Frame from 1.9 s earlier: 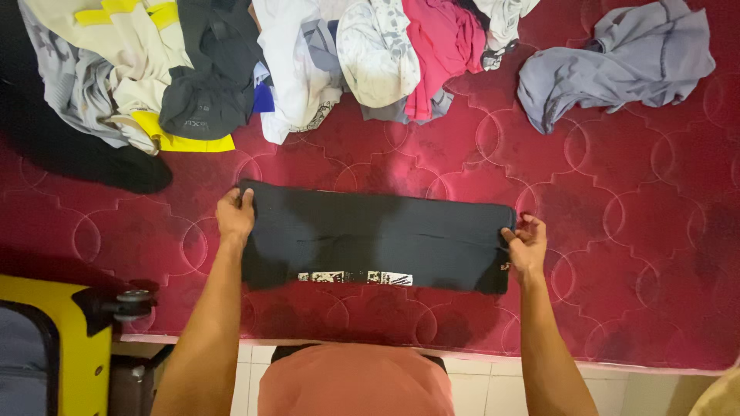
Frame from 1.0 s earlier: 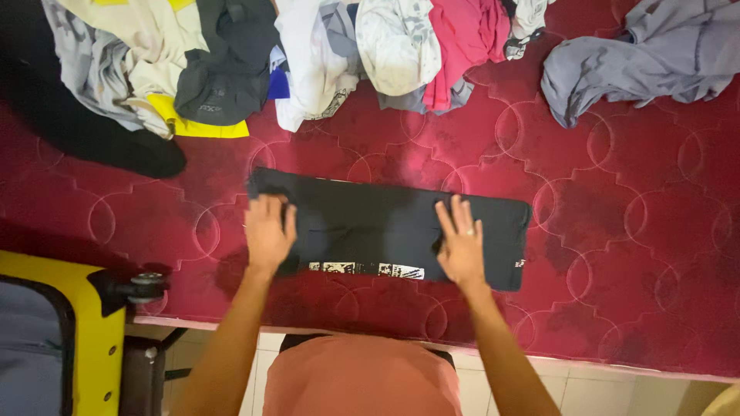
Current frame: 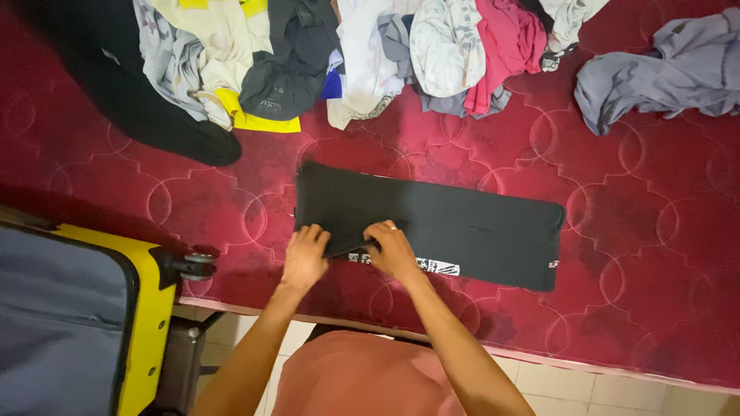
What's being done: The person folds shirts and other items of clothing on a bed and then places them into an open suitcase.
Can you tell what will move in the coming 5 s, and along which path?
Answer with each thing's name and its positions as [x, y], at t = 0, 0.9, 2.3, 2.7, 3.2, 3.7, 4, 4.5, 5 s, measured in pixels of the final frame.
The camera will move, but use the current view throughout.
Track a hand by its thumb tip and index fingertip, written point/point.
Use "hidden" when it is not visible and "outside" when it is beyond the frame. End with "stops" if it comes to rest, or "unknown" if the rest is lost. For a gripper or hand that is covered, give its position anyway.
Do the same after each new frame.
black printed T-shirt: [428, 228] [427, 227] [449, 234] [425, 232] [370, 232] [359, 226] [352, 221] [361, 228] [358, 226]
left hand: [322, 257]/[327, 237] [377, 234]/[378, 207] [418, 257]/[403, 224] [368, 230]/[356, 205] [307, 227]/[326, 227] [314, 240]/[306, 236] [302, 232]/[285, 228] [333, 197]/[334, 174] [320, 178]/[315, 170]
right hand: [369, 246]/[366, 237] [416, 229]/[430, 206] [580, 241]/[575, 251] [504, 230]/[510, 220] [342, 216]/[356, 197] [330, 229]/[332, 220] [403, 229]/[406, 221] [422, 196]/[422, 180] [409, 204]/[415, 189]

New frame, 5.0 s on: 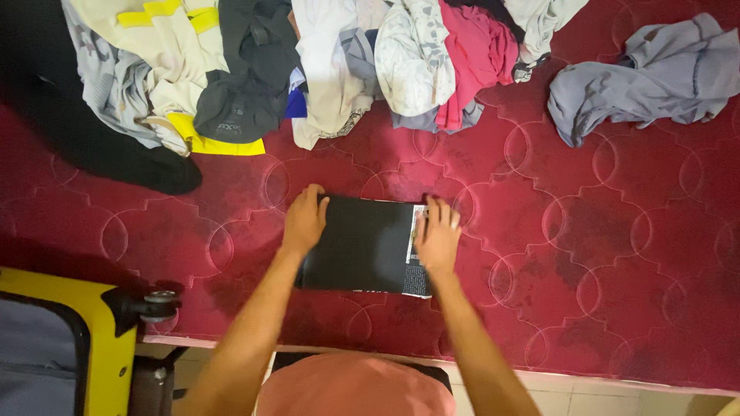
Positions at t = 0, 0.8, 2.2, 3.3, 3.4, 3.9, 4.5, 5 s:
black printed T-shirt: [368, 245] [372, 237] [371, 234] [352, 242] [354, 241] [342, 230] [367, 244] [365, 256]
left hand: [327, 198]/[321, 189] [351, 241]/[341, 213] [362, 233]/[358, 205] [328, 230]/[320, 232] [326, 234]/[316, 230] [372, 243]/[336, 221] [339, 253]/[336, 240] [319, 252]/[318, 238]
right hand: [418, 219]/[423, 204] [407, 255]/[427, 230] [411, 235]/[424, 218] [351, 247]/[360, 220] [352, 248]/[362, 221] [357, 255]/[357, 241] [395, 265]/[398, 252] [401, 270]/[402, 261]

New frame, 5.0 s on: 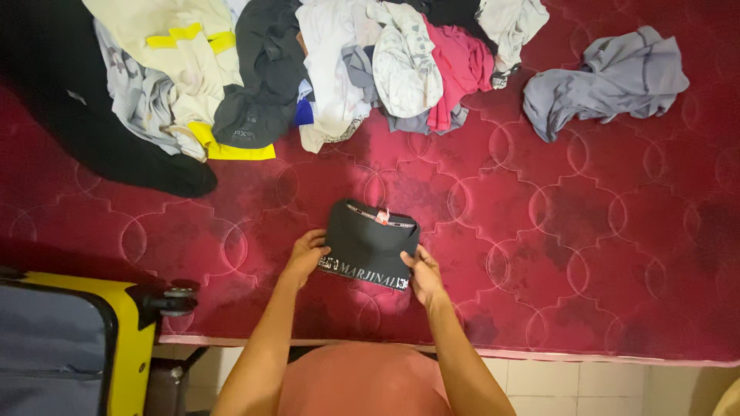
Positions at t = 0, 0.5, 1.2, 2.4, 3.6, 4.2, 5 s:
black printed T-shirt: [370, 245] [360, 275] [321, 348] outside outside outside outside
left hand: [328, 246]/[327, 235] [324, 265]/[335, 263] [263, 356]/[296, 347] outside outside outside outside
right hand: [403, 254]/[403, 247] [411, 275]/[399, 257] [410, 328]/[360, 337] outside outside outside outside

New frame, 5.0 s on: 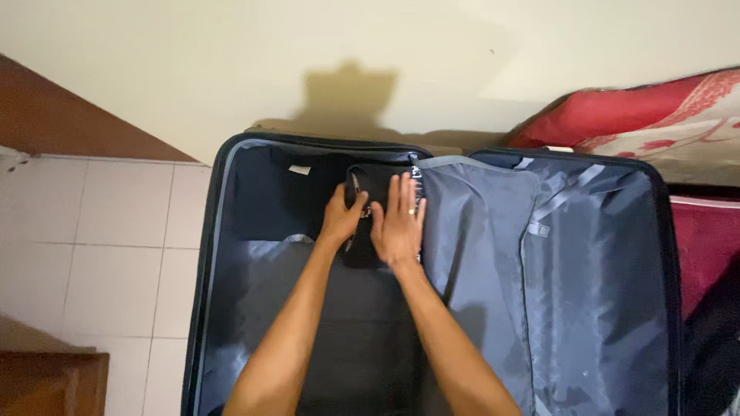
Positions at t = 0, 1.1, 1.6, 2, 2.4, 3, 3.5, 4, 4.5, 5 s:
left hand: [366, 195]/[356, 185] [386, 222]/[387, 193] [330, 215]/[319, 187] [317, 220]/[306, 191] [376, 263]/[368, 228] outside outside outside outside outside
right hand: [375, 205]/[399, 178] [383, 203]/[405, 178] [366, 224]/[393, 192] [369, 232]/[399, 198] [470, 296]/[464, 281] outside outside outside outside outside

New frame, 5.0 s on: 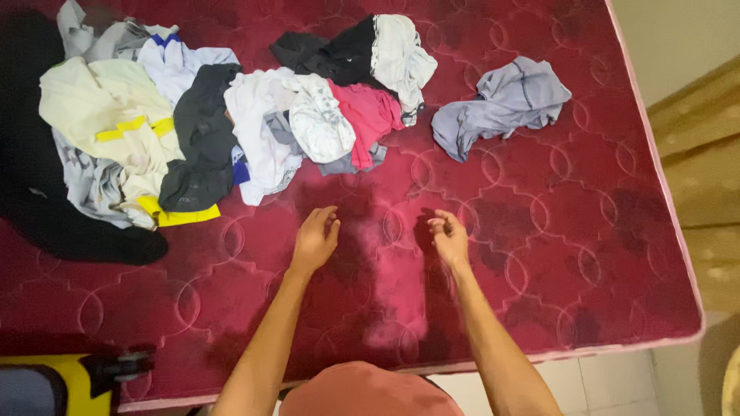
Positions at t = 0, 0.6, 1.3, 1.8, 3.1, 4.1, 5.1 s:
grey and navy shirt: [502, 107] [502, 107] [456, 139] [386, 232] [351, 318] [357, 319] [352, 316]
left hand: [337, 222]/[335, 208] [353, 186]/[350, 167] [390, 219]/[384, 180] [331, 258]/[332, 242] [327, 397]/[328, 382] [335, 405]/[339, 382] [308, 348]/[333, 332]
right hand: [436, 221]/[435, 213] [436, 173]/[444, 158] [407, 196]/[404, 198] [390, 273]/[386, 270] [381, 378]/[368, 354] [370, 370]/[356, 366] [351, 341]/[336, 334]

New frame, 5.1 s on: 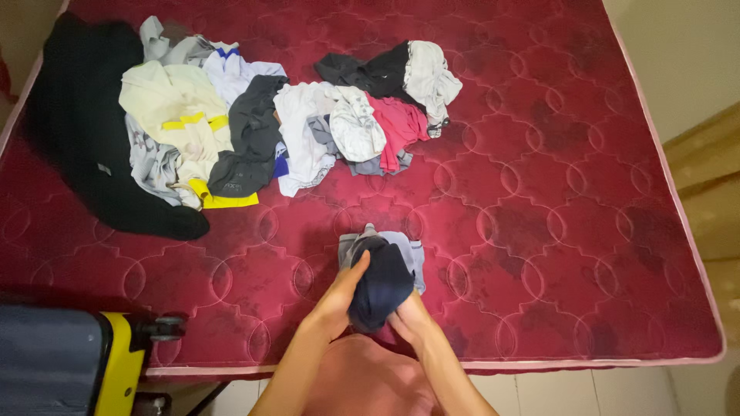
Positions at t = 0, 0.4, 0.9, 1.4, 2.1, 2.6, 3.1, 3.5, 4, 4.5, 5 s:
grey and navy shirt: [380, 277] [372, 276] [381, 279] [373, 282] [373, 284] [383, 277] [394, 282] [384, 270] [379, 276] [409, 276] [394, 286]
left hand: [361, 253]/[378, 253] [345, 244]/[360, 248] [373, 263]/[360, 248] [332, 244]/[344, 244] [371, 273]/[364, 257] [346, 290]/[341, 261] [354, 297]/[356, 289] [366, 277]/[367, 252] [340, 271]/[344, 249] [333, 247]/[343, 239] [377, 274]/[381, 256]
right hand: [389, 271]/[376, 265] [399, 280]/[391, 258] [392, 280]/[409, 249] [398, 288]/[407, 282] [396, 252]/[401, 258] [444, 227]/[442, 226] [504, 238]/[512, 239] [389, 284]/[400, 258] [420, 261]/[422, 252] [500, 265]/[486, 261] [394, 267]/[402, 260]

